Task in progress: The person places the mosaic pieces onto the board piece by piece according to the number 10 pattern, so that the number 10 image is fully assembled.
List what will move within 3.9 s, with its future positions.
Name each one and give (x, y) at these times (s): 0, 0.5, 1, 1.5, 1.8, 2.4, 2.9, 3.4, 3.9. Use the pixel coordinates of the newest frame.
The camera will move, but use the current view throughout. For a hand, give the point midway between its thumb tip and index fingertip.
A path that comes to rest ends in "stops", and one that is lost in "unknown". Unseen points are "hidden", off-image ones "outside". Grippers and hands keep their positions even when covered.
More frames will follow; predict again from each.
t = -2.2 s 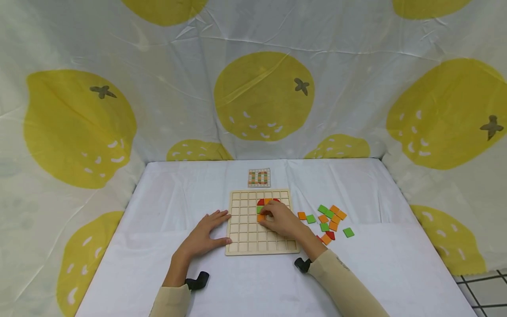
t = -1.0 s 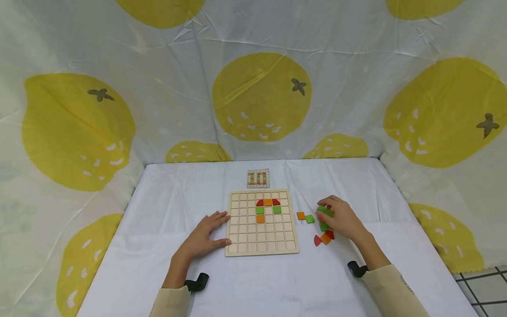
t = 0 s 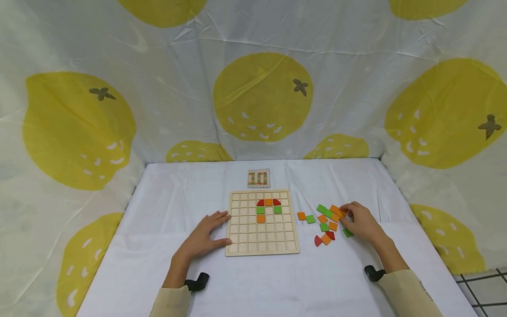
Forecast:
orange square tile: (341, 214) (341, 213) (332, 207) (300, 212) (287, 216) (279, 218) stops
right hand: (336, 216) (337, 215) (324, 209) (293, 215) (280, 218) (273, 219) (273, 219) (283, 216) (308, 211)

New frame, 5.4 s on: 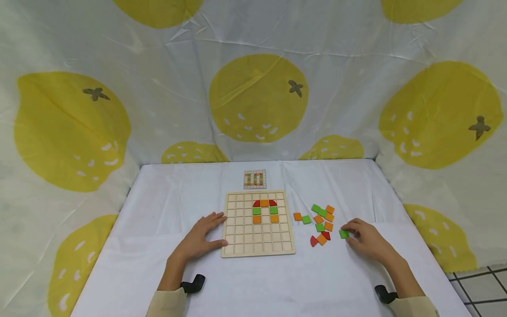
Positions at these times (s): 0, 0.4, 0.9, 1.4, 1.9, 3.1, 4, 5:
green square tile: (344, 233) (340, 229) (309, 220) (275, 222) (261, 226) stops
right hand: (340, 236) (336, 231) (304, 223) (270, 224) (255, 227) (257, 226) (297, 218) (301, 223)

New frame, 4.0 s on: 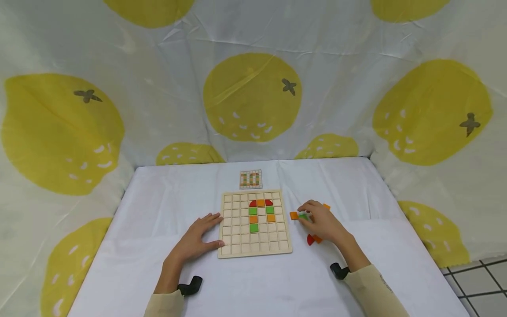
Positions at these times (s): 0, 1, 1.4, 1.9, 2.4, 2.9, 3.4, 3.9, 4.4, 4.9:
green square tile: (303, 217) (302, 219) (301, 216) (286, 222) (274, 225) stops
right hand: (294, 218) (298, 222) (295, 220) (280, 224) (268, 228) (267, 230) (274, 226) (294, 229) (302, 239) (306, 244)

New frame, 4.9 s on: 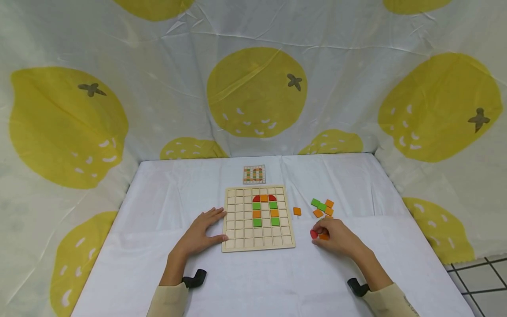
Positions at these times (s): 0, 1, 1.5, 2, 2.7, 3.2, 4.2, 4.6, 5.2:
red quarter-circle tile: (314, 234) (283, 226) (263, 229) (259, 230) stops
right hand: (309, 240) (277, 230) (257, 233) (252, 234) (252, 233) (262, 230) (303, 234) (315, 242) (316, 245)

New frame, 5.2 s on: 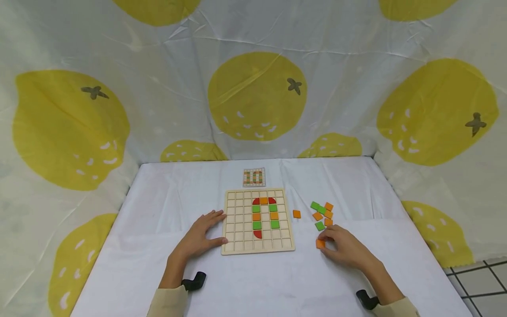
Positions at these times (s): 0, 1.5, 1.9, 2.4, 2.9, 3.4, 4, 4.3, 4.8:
orange square tile: (321, 244) (269, 232) stops
right hand: (316, 247) (263, 235) (261, 236) (263, 235) (279, 229) (301, 228) (322, 235) stops

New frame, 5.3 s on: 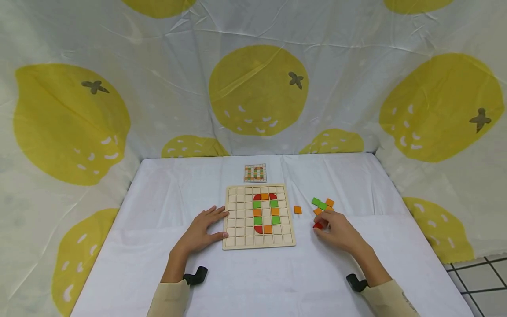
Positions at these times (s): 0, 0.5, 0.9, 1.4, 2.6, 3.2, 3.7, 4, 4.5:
red quarter-circle tile: (318, 225) (291, 224) (280, 228) stops
orange square tile: (298, 210) (298, 210) (298, 210) (298, 210) (298, 210) (298, 210) (297, 211) (297, 209) (281, 201)
right hand: (310, 230) (283, 228) (271, 231) (270, 232) (278, 224) (297, 215) (291, 214) (291, 212) (274, 203)

